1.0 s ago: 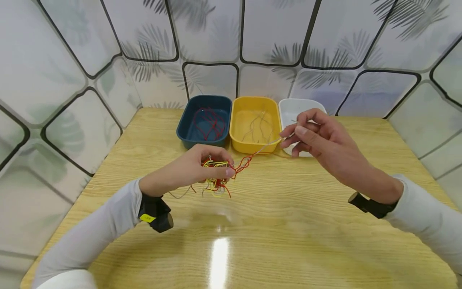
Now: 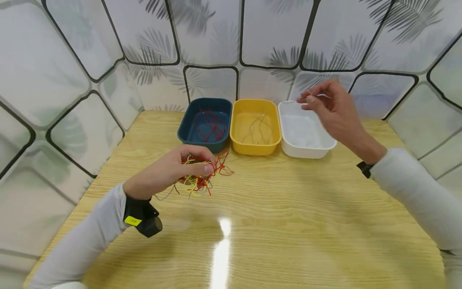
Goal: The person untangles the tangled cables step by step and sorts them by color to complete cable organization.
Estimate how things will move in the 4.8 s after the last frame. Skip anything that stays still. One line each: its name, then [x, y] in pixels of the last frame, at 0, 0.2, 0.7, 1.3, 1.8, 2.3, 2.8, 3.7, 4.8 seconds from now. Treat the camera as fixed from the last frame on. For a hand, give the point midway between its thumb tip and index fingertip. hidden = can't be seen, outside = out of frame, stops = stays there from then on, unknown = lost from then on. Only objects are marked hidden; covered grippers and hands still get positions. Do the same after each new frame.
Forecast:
tangled bundle of colored cables: [197, 176] [196, 173] [194, 167] [196, 174] [217, 175] [212, 175] [207, 178] [192, 176] [213, 170]
gray cable: [301, 112] [264, 120] [253, 129] [250, 129] hidden hidden hidden hidden hidden
red cable: [224, 165] [236, 194] [229, 181] [235, 186] [251, 198] [288, 188] [283, 145] [214, 118] hidden
left hand: [215, 169] [213, 163] [210, 157] [212, 164] [235, 165] [229, 166] [225, 168] [206, 167] [229, 162]
right hand: [307, 99] [273, 119] [260, 136] [258, 140] [243, 179] [283, 167] [287, 113] [215, 98] [232, 129]

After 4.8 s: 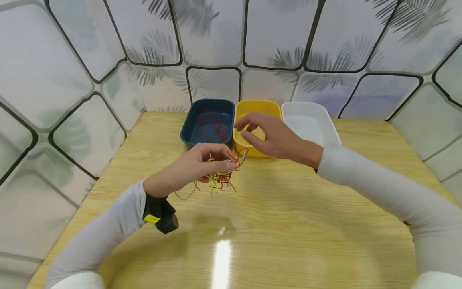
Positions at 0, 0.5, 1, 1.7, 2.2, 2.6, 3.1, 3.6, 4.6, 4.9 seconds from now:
tangled bundle of colored cables: [219, 174] [243, 177] [243, 179] [244, 202] [233, 188] [228, 165] [234, 148] [237, 147] [231, 151] [235, 151]
red cable: hidden [261, 165] [265, 169] [269, 197] [288, 171] [305, 137] [295, 114] [266, 110] [249, 115] [227, 124]
left hand: [234, 165] [259, 168] [257, 181] [254, 209] [249, 188] [242, 155] [241, 134] [244, 137] [238, 138] [239, 141]
right hand: [237, 132] [266, 170] [274, 169] [280, 190] [305, 161] [331, 129] [313, 110] [272, 117] [258, 122] [239, 128]

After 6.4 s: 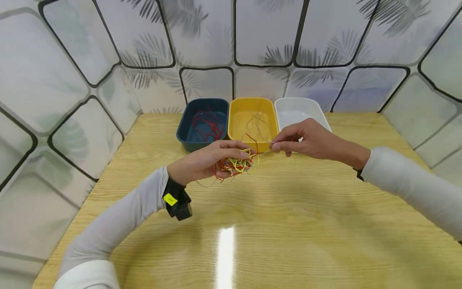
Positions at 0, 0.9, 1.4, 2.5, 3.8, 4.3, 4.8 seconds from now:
tangled bundle of colored cables: [234, 164] [233, 153] [226, 150] [216, 154] [223, 155] [227, 155] [232, 155]
gray cable: [263, 153] [289, 122] [296, 107] [307, 115] [259, 134] [265, 146] [267, 148]
left hand: [250, 152] [237, 147] [229, 146] [219, 147] [223, 149] [228, 149] [235, 150]
right hand: [273, 148] [300, 116] [329, 87] [328, 100] [262, 113] [271, 123] [270, 150]

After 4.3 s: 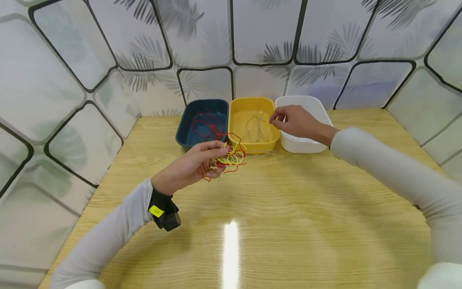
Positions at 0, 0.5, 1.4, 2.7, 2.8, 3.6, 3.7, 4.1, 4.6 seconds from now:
gray cable: [266, 147] [268, 149] [278, 148] [258, 126] [257, 126] hidden hidden hidden hidden
yellow cable: hidden hidden hidden hidden hidden hidden hidden [243, 153] [252, 141]
left hand: [226, 151] [234, 152] [230, 150] [222, 147] [221, 149] [231, 150] [232, 150] [240, 154] [235, 156]
right hand: [271, 124] [270, 151] [288, 155] [262, 114] [261, 114] [262, 122] [259, 131] [248, 153] [264, 138]

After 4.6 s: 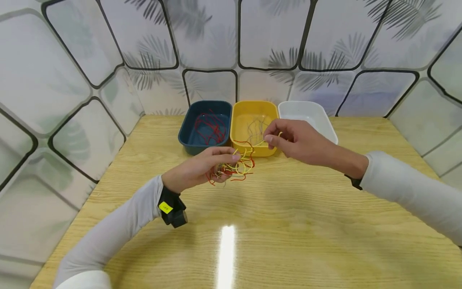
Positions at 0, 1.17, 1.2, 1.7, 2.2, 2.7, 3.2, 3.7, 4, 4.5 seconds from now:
tangled bundle of colored cables: [232, 167] [221, 175] [222, 175] [222, 168] [222, 166] [222, 164] [231, 173] [231, 176] [230, 171] [226, 167]
yellow cable: [257, 144] [310, 105] [313, 105] [313, 118] [304, 125] [299, 124] stops
red cable: hidden hidden hidden hidden hidden hidden [245, 177] [251, 175] [262, 172] [276, 168]
left hand: [238, 158] [229, 164] [229, 164] [228, 159] [227, 157] [229, 153] [238, 162] [240, 167] [237, 163] [230, 160]
right hand: [267, 142] [332, 98] [335, 96] [328, 110] [312, 131] [297, 132] [253, 176] [253, 183] [263, 176] [290, 173]

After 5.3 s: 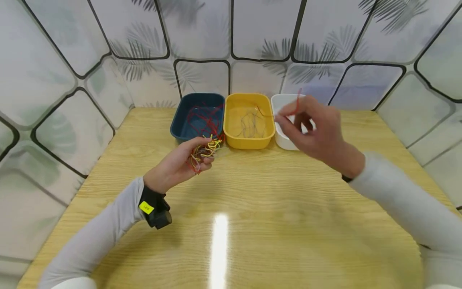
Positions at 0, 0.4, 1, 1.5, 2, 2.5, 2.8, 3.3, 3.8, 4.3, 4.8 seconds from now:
tangled bundle of colored cables: [205, 150] [214, 161] [219, 159] [224, 160] [230, 165] [227, 166] [226, 170] [217, 164] [209, 160] [210, 161] [203, 164]
red cable: [275, 116] [208, 111] [212, 120] hidden hidden hidden hidden hidden hidden hidden hidden
red cable: hidden [231, 151] [239, 154] [245, 154] [249, 163] [250, 164] [259, 165] [274, 154] [284, 114] [211, 108] [207, 124]
left hand: [212, 142] [218, 152] [223, 153] [230, 152] [238, 156] [236, 157] [234, 161] [225, 158] [217, 152] [214, 152] [211, 155]
right hand: [277, 120] [213, 110] [216, 116] [244, 134] [255, 162] [258, 173] [272, 175] [293, 163] [286, 134] [222, 115] [212, 122]

